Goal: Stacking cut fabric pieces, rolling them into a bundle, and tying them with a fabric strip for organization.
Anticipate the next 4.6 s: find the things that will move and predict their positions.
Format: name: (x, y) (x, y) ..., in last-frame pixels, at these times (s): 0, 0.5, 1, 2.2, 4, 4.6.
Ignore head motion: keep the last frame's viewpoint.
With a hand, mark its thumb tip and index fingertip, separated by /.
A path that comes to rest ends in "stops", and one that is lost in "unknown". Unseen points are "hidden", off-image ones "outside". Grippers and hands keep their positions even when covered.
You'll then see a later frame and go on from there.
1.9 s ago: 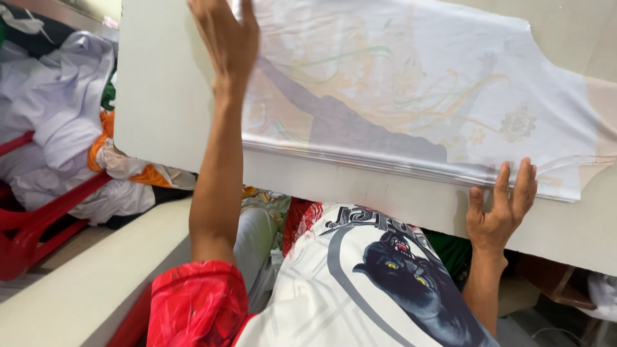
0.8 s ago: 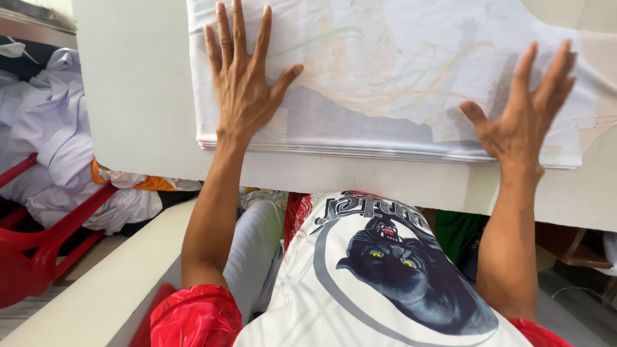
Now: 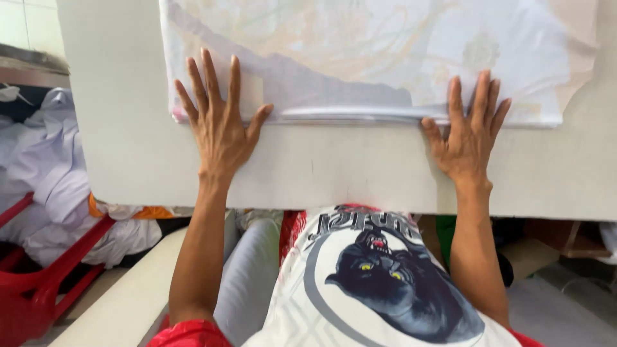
stack of white printed shirt panels: (371, 48) (343, 81) stops
single white printed shirt panel: (615, 271) (615, 271) hidden outside (577, 246) (438, 166)
left hand: (269, 109)/(233, 62) (345, 130)/(352, 100) (237, 151)/(196, 114) (556, 192)/(560, 184) (278, 230)/(292, 205) (253, 150)/(237, 132)
right hand: (424, 125)/(451, 83) (362, 130)/(362, 103) (456, 155)/(487, 117) outside outside (514, 151)/(520, 153)

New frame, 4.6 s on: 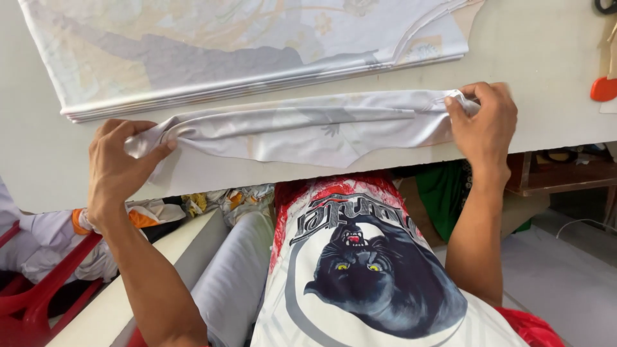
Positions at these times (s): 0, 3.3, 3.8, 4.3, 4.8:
single white printed shirt panel: (304, 127) outside outside outside (211, 8)
left hand: (170, 142)/(151, 125) outside unknown

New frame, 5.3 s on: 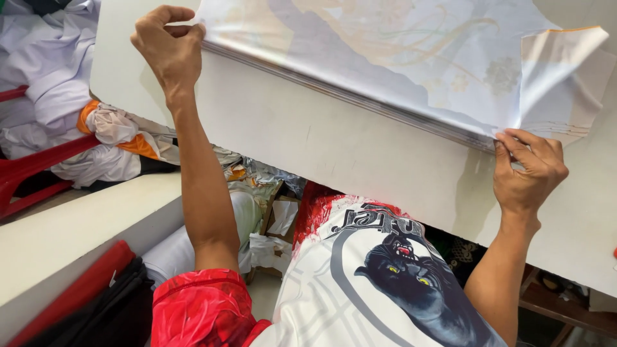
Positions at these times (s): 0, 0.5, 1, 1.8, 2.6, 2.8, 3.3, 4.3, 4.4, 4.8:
single white printed shirt panel: (386, 53) (386, 30) (388, 38) (407, 45) (402, 42) (402, 35) (392, 33) (403, 37) stops
left hand: (203, 24)/(195, 14) (218, 27)/(203, 20) (225, 40)/(209, 31) (221, 36)/(204, 41) (230, 27)/(200, 9) (230, 26)/(206, 16) (231, 29)/(208, 18) (239, 28)/(218, 18) (238, 28)/(217, 19) (234, 29)/(212, 18)
right hand: (501, 136)/(500, 133) (564, 102)/(561, 103) (585, 123)/(585, 120) (594, 118)/outside (573, 79)/(614, 66) (577, 79)/(610, 76) (589, 76)/outside outside outside (594, 99)/outside

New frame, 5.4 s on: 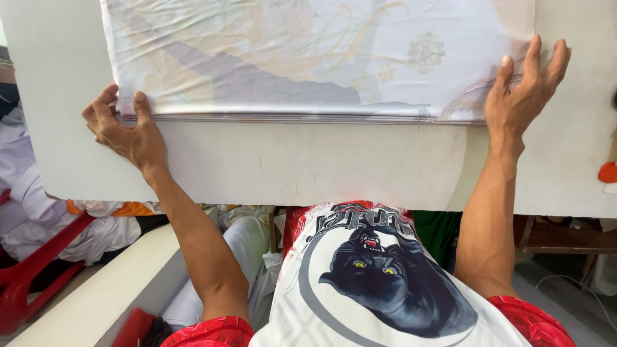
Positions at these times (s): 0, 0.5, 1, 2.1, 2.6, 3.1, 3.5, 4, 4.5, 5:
stack of peach and orange sleeve pieces: hidden hidden hidden hidden hidden outside outside outside outside (592, 181)
left hand: (140, 95)/(119, 90) (173, 99)/(135, 77) (142, 122)/(103, 103) (95, 116)/(91, 126) unknown
right hand: (508, 60)/(536, 38) (383, 123)/(402, 70) (426, 130)/(447, 95) (492, 113)/(520, 93) (576, 144)/(588, 138) outside outside outside unknown

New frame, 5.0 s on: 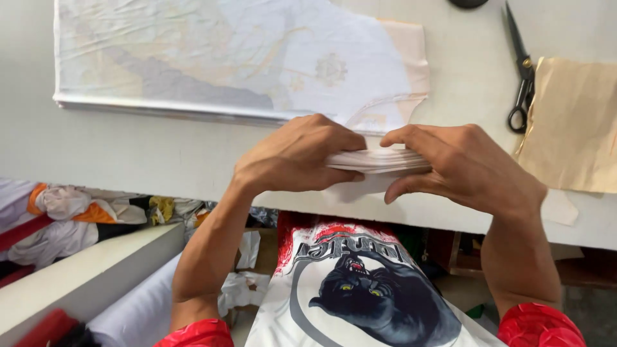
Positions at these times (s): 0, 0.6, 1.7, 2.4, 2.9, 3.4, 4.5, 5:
stack of peach and orange sleeve pieces: (371, 166) (307, 208) (187, 30) (212, 40) (216, 37) (203, 25) (210, 24) (196, 36)
left hand: (352, 172)/(346, 167) (278, 222)/(286, 203) (165, 90)/(162, 87) (167, 35)/(155, 30) (194, 10)/(180, 3) outside (216, 74)/(216, 60) (172, 71)/(179, 68)
right hand: (388, 193)/(386, 144) (339, 203)/(348, 202) (247, 94)/(244, 79) (258, 63)/(262, 56) (252, 55)/(263, 56) (234, 84)/(245, 61) (260, 71)/(259, 66) (255, 88)/(254, 85)

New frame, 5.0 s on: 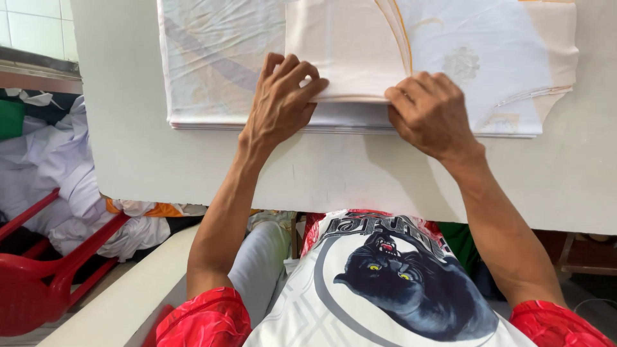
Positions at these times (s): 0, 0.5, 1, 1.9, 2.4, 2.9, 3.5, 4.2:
stack of white printed shirt panels: (366, 63) (366, 63) (366, 63) (355, 76) (384, 113) (366, 115) (304, 97) (340, 92)
single white printed shirt panel: (424, 53) (424, 53) (424, 53) (431, 60) (462, 107) (436, 106) hidden hidden
stack of peach and orange sleeve pieces: (347, 48) (363, 57) (361, 83) (361, 83) (361, 83) (361, 83) hidden hidden
left hand: (307, 86)/(322, 84) (336, 127)/(332, 100) (401, 120)/(394, 83) (406, 59)/(375, 8) (448, 94)/(415, 42) (406, 182)/(397, 113) (291, 167)/(290, 145) (415, 102)/(400, 59)
right hand: (392, 95)/(393, 93) (384, 129)/(390, 110) (580, 128)/(583, 131) (528, 78)/(543, 70) (596, 116)/outside outside (412, 92)/(425, 85) (411, 95)/(433, 113)

